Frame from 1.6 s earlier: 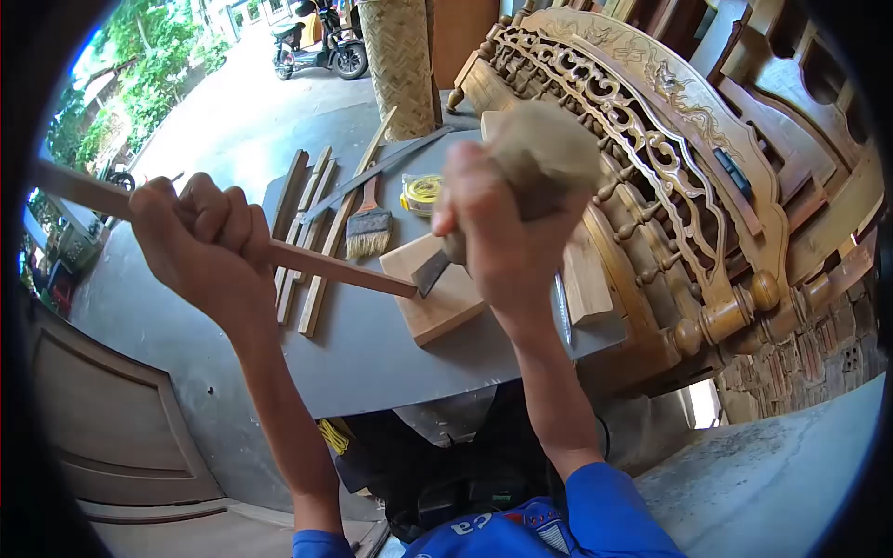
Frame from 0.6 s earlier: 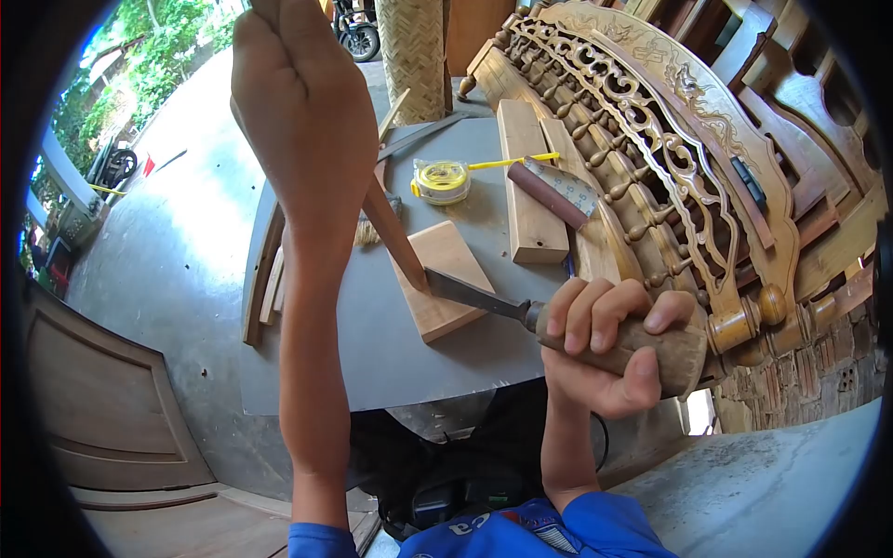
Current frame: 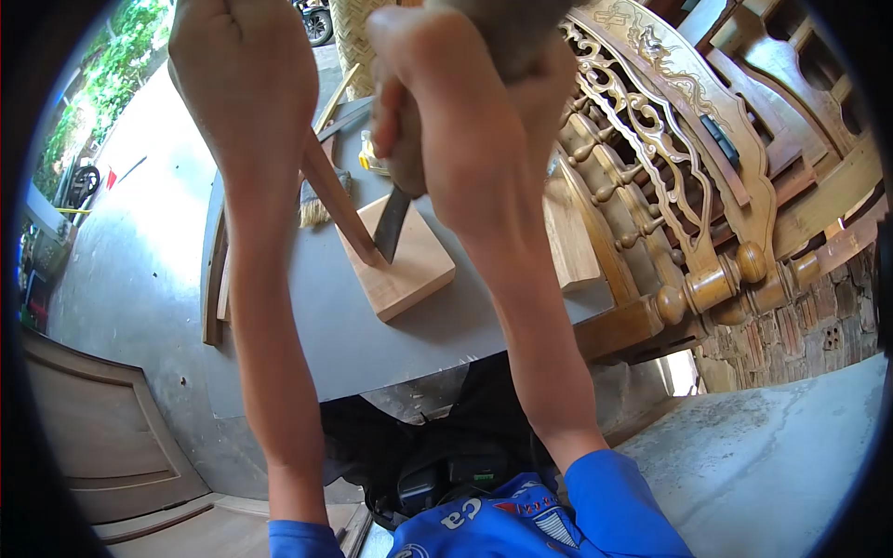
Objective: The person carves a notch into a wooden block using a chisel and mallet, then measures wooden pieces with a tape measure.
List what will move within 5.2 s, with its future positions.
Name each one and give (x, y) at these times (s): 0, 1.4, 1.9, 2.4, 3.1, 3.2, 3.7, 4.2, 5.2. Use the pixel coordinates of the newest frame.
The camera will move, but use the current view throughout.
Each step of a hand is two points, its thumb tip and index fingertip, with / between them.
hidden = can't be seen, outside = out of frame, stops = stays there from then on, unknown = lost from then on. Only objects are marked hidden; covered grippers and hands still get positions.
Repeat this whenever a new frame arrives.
long thin wooden stick: (297, 133) (274, 103) (310, 144) (310, 120) (249, 100) (243, 95) (243, 88) (246, 72) (260, 70)
wooden-handled chisel: (426, 133) (508, 359) (501, 338) (434, 122) (407, 45) (409, 34) (411, 18) (426, 2) (414, 60)
left hand: outside/(269, 10) outside/(250, 7) outside outside outside/(232, 6) outside/(226, 6) outside/(230, 4) outside outside
right hand: (392, 49)/(429, 14) (554, 445)/(582, 400) (539, 438)/(595, 344) (373, 41)/(387, 45) outside outside outside outside outside

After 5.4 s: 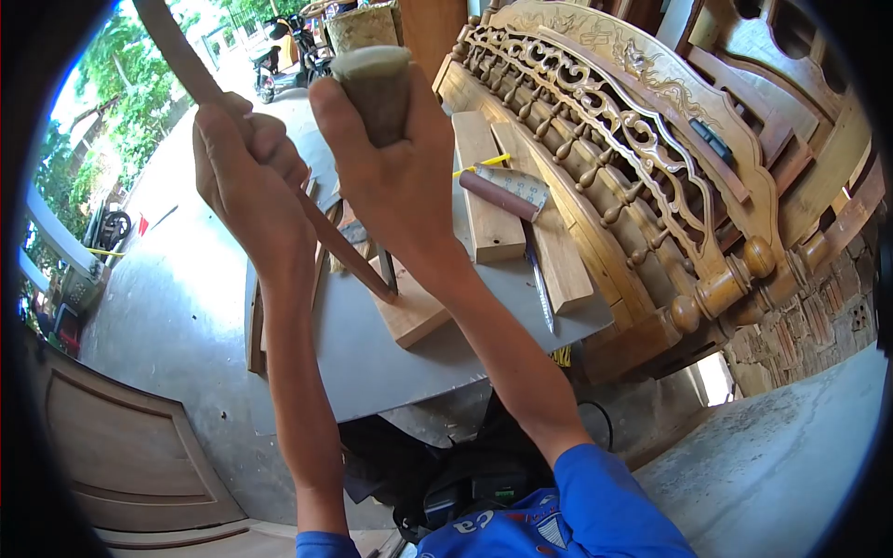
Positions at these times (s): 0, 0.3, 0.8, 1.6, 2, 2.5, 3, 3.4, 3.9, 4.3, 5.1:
long thin wooden stick: (274, 167) (272, 171) (285, 176) (249, 191) (337, 158) (325, 150) (314, 157) (307, 142) (302, 159) (322, 152) (310, 164)
wooden-handled chisel: (381, 156) (364, 157) (403, 107) (393, 191) (439, 147) (456, 149) (428, 143) (423, 134) (435, 141) (418, 139) (445, 161)
left hand: (198, 107)/(248, 107) (195, 116)/(240, 116) (199, 107)/(253, 111) (172, 141)/(223, 155) (274, 56)/(328, 94) (262, 65)/(316, 87) (249, 75)/(310, 90) (254, 68)/(314, 90) (249, 72)/(297, 84) (283, 69)/(316, 56) (250, 81)/(291, 69)
right hand: (307, 101)/(350, 92) (271, 92)/(312, 79) (299, 70)/(355, 70) (323, 148)/(376, 128) (385, 58)/(408, 57) (394, 73)/(415, 65) (347, 70)/(376, 68) (309, 75)/(381, 57) (333, 74)/(402, 64) (319, 78)/(387, 67) (369, 108)/(407, 106)

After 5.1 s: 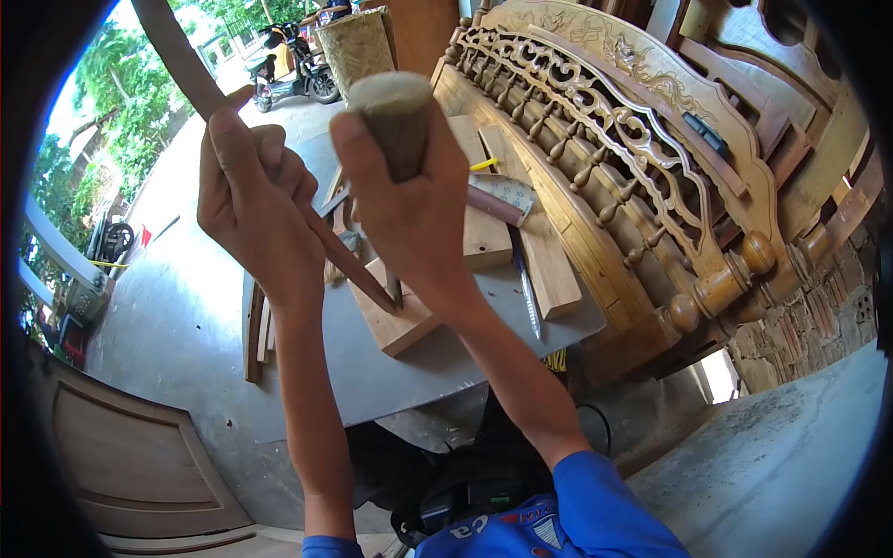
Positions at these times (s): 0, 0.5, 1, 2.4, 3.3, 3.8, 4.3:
long thin wooden stick: (279, 188) (209, 322) (228, 358) (188, 281) (188, 257) (153, 322) (192, 268)
wooden-handled chisel: (395, 181) (341, 172) (302, 268) (314, 258) stops
curled maroon sandpaper: (500, 199) (500, 199) (500, 199) (344, 296) (330, 271) (333, 428) (344, 386)
left hand: (215, 116)/(256, 97) (145, 324)/(169, 306) (161, 363)/(186, 366) (105, 238)/(138, 266) (120, 228)/(154, 243) (87, 288)/(115, 307) (117, 236)/(143, 257)
right hand: (325, 133)/(368, 124) (261, 136)/(300, 101) (306, 300)/(275, 283) (350, 282)/(360, 302) (326, 297)/(349, 274) (286, 401)/(315, 431) (278, 356)/(328, 375)

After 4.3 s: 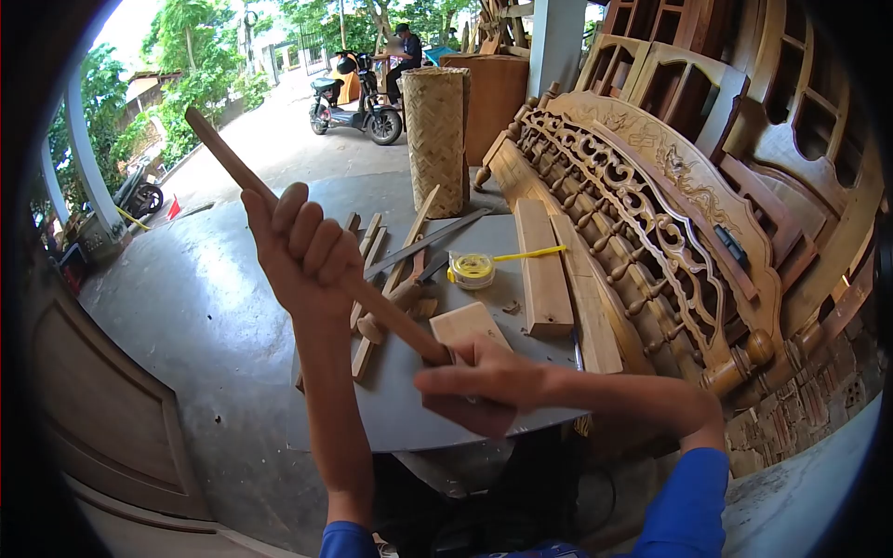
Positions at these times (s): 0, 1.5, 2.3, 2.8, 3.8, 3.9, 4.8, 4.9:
long thin wooden stick: (328, 265) (329, 215) (328, 297) (340, 399) (353, 288) (360, 240) (390, 163) (392, 151)
curled maroon sandpaper: (470, 405) (444, 221) (569, 291) (482, 337) (483, 312) (486, 308) (469, 262) (472, 253)
left hand: (243, 195)/(276, 231) (282, 183)/(294, 198) (269, 251)/(284, 291) (284, 382)/(317, 411) (344, 239)/(360, 286) (336, 198)/(369, 217) outside/(318, 36) outside/(329, 29)
right hand: (415, 370)/(441, 395) (431, 244)/(455, 230) (591, 289)/(569, 276) (496, 380)/(484, 313) (481, 348)/(480, 312) (477, 343)/(483, 308) (468, 301)/(460, 249) (471, 301)/(460, 254)

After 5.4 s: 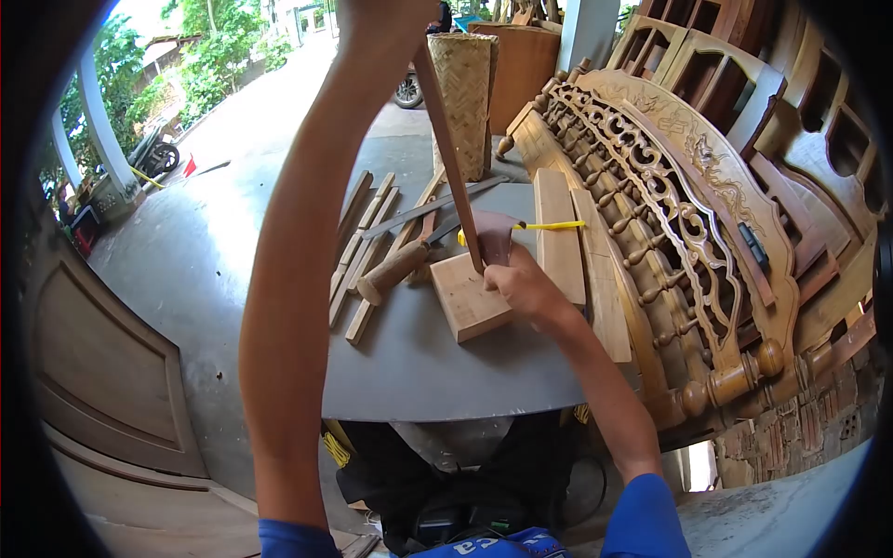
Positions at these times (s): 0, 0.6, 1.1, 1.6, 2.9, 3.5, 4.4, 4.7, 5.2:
long thin wooden stick: (435, 112) (473, 128) (405, 134) (393, 134) (384, 124) (392, 141) (397, 126) stops
curled maroon sandpaper: (493, 240) (484, 241) (485, 229) (482, 235) (474, 233) (474, 255) (478, 257) stops
left hand: outside outside outside outside outside (317, 2)/(323, 5) outside outside unknown
right hand: (485, 272)/(477, 260) (490, 275)/(478, 265) (482, 268)/(467, 251) (480, 270)/(460, 248) (479, 268)/(453, 230) (491, 285)/(469, 230) (491, 276)/(482, 268) (490, 280)/(484, 275) unknown

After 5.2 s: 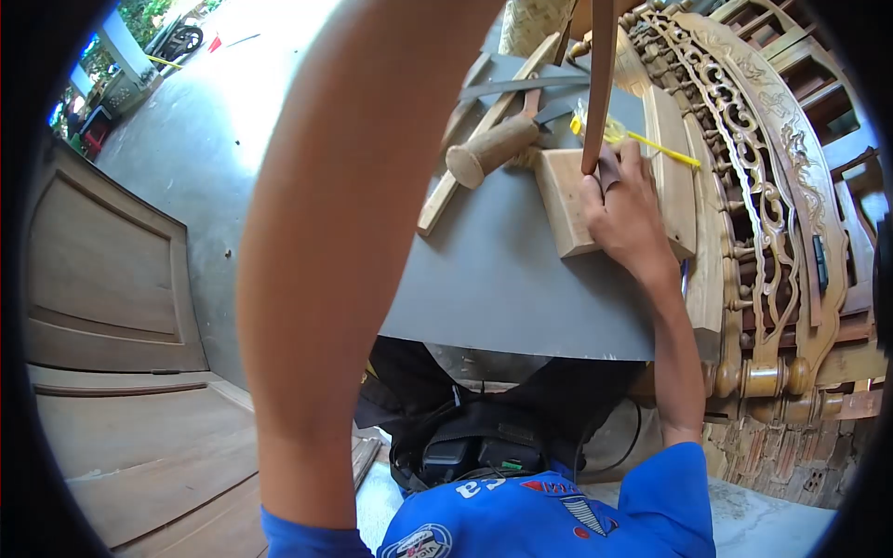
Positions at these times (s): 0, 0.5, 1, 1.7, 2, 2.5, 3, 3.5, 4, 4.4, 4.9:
long thin wooden stick: outside outside outside hidden hidden hidden hidden hidden (720, 18) (648, 187) (634, 207)
wooden-handled chisel: (516, 134) (516, 134) (516, 134) (516, 134) (516, 134) (516, 134) (516, 134) (516, 134) (516, 134) (516, 134) (502, 97)
curled maroon sandpaper: (612, 164) (608, 159) (604, 155) (618, 124) (636, 116) (604, 123) (637, 137) (671, 140) (691, 146) (696, 165) (696, 165)

